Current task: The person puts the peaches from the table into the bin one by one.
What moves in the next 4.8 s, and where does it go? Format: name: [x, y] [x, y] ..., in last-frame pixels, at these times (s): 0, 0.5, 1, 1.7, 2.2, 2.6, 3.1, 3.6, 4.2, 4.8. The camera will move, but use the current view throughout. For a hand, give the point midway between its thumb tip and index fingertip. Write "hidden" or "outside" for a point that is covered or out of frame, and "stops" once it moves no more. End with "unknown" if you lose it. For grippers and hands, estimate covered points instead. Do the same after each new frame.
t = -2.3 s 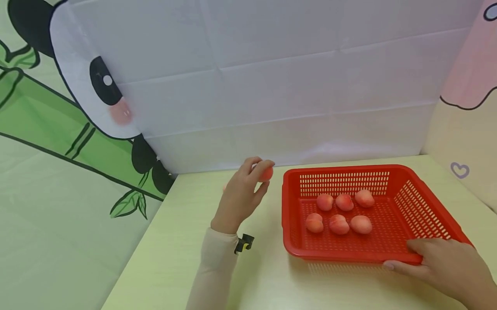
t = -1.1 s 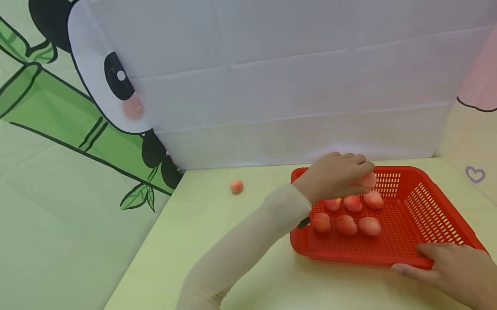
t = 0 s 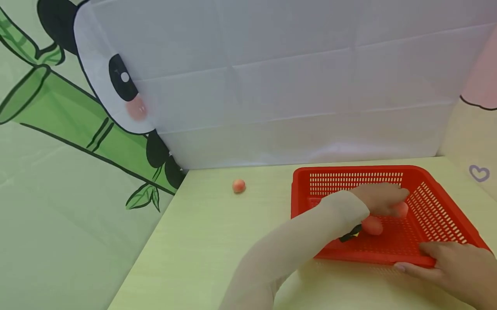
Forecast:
red-pink peach: [239, 186] [239, 186] [239, 186] [239, 186] [239, 186] [240, 187] [241, 188] [241, 189] [252, 174] [267, 153]

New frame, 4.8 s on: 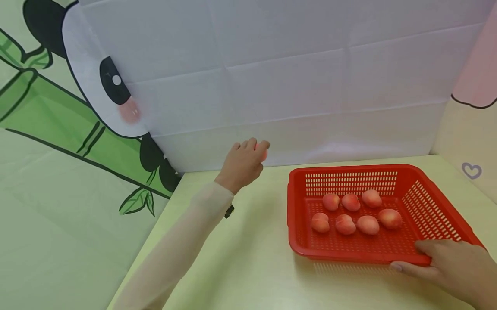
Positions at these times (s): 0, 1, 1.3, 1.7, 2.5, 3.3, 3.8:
red-pink peach: [262, 155] [308, 170] [313, 172] [312, 166] [317, 173] hidden hidden
left hand: [255, 155] [300, 168] [306, 176] [313, 179] [313, 182] [316, 195] [326, 210]

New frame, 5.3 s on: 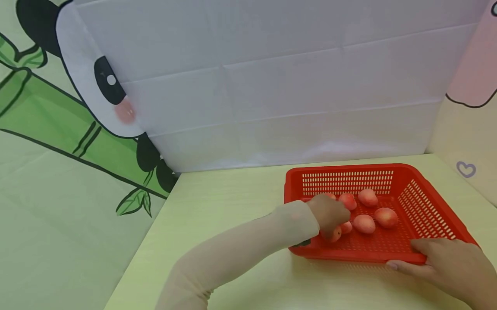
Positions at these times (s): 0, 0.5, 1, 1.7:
left hand: [339, 226] [334, 238] [334, 241] [275, 173]

